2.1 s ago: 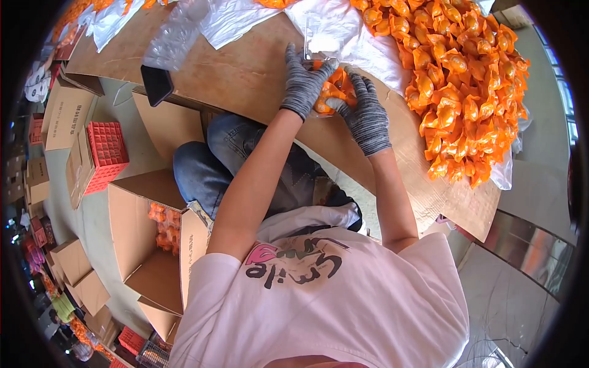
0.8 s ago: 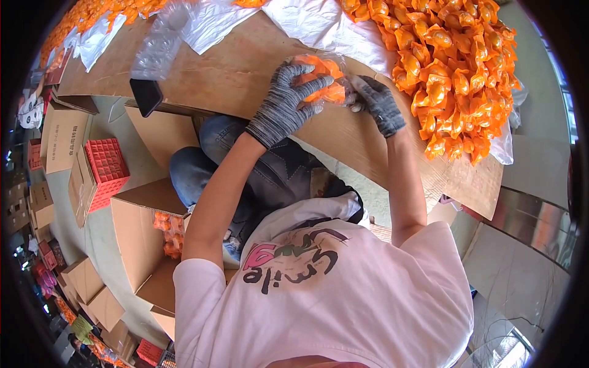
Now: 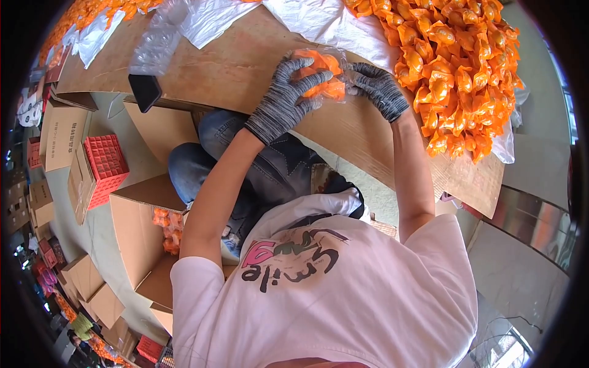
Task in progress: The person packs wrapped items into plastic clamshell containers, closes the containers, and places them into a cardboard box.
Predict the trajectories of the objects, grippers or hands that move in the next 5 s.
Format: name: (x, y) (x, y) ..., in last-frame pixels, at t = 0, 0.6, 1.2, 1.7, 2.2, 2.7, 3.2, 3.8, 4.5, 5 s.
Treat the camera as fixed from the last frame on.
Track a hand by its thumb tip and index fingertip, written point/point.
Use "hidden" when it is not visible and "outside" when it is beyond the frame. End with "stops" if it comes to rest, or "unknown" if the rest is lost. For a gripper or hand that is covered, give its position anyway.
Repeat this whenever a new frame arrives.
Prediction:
clear clamshell filled with orange items: (320, 75) (320, 78) (318, 77) (317, 74) (314, 68) (313, 69) (313, 70) (311, 70) (140, 247) (165, 237)
left hand: (315, 102)/(328, 75) (312, 101)/(322, 77) (313, 102)/(320, 76) (310, 99)/(311, 59) (295, 69)/(282, 63) (294, 67)/(284, 68) (293, 69)/(292, 77) (292, 72)/(290, 71) (140, 243)/(140, 240) (159, 237)/(163, 242)
right hand: (351, 74)/(346, 68) (347, 77)/(343, 69) (344, 107)/(342, 97) (322, 101)/(324, 88) (324, 94)/(331, 73) (324, 94)/(333, 72) (327, 93)/(330, 76) (323, 92)/(323, 81) (244, 97)/(235, 80) (280, 82)/(275, 70)

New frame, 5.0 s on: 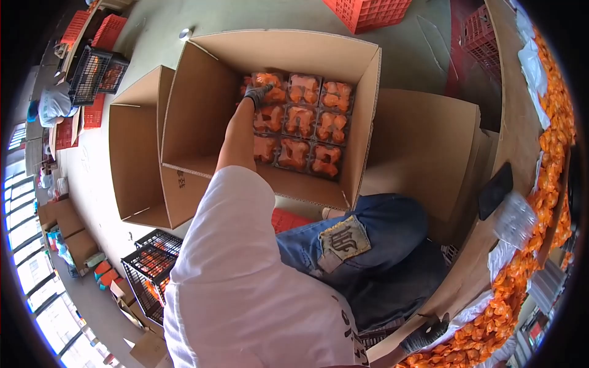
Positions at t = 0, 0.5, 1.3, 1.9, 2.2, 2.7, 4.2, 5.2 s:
clear plastic clamshell container: hidden hidden hidden (498, 280) (470, 318) (448, 323) (443, 324) (438, 328)
stack of clear plastic clamshells: (515, 220) (515, 220) (513, 236) (512, 249) (508, 218) stops
orange wrapped item: hidden hidden hidden hidden hidden hidden (431, 357) (441, 341)
left hand: (271, 78)/(259, 78) (265, 77)/(260, 73) (513, 243)/(518, 231) (500, 271)/(506, 258) (484, 302)/(482, 292) (455, 318)/(451, 317) (442, 326)/(455, 319) (443, 330)/(450, 325)
right hand: (437, 317)/(445, 313) (433, 316)/(440, 310) (489, 254)/(500, 253) (480, 297)/(483, 297) (440, 332)/(447, 327) (442, 364)/(444, 367) (436, 332)/(448, 332) (436, 332)/(443, 329)

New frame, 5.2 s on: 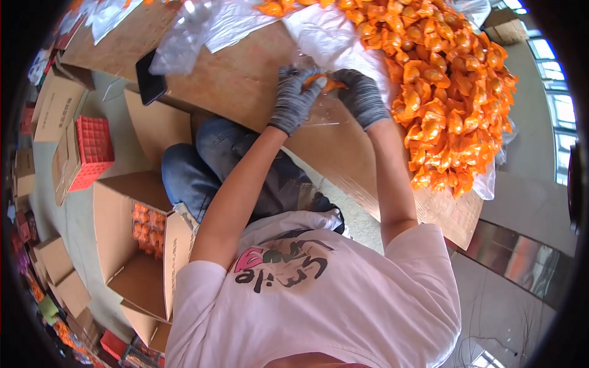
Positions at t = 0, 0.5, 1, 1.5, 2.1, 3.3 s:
clear plastic clamshell container: (318, 90) (319, 86) (317, 80) (314, 80) (314, 78) (318, 74)
orange wrapped item: (313, 80) (307, 79) (304, 73) stops
orange wrapped item: hidden hidden hidden (324, 97) (320, 100) (312, 95)
orange wrapped item: hidden hidden (427, 69) (349, 94) (356, 109) (328, 89)
left hand: (322, 82)/(317, 71) (321, 77)/(316, 71) (318, 69)/(311, 64) (310, 60)/(308, 58) (315, 66)/(309, 59) (314, 68)/(306, 59)
right hand: (337, 89)/(331, 77) (428, 73)/(442, 65) (420, 66)/(432, 57) (336, 97)/(344, 79) (351, 119)/(351, 96) (318, 101)/(339, 74)

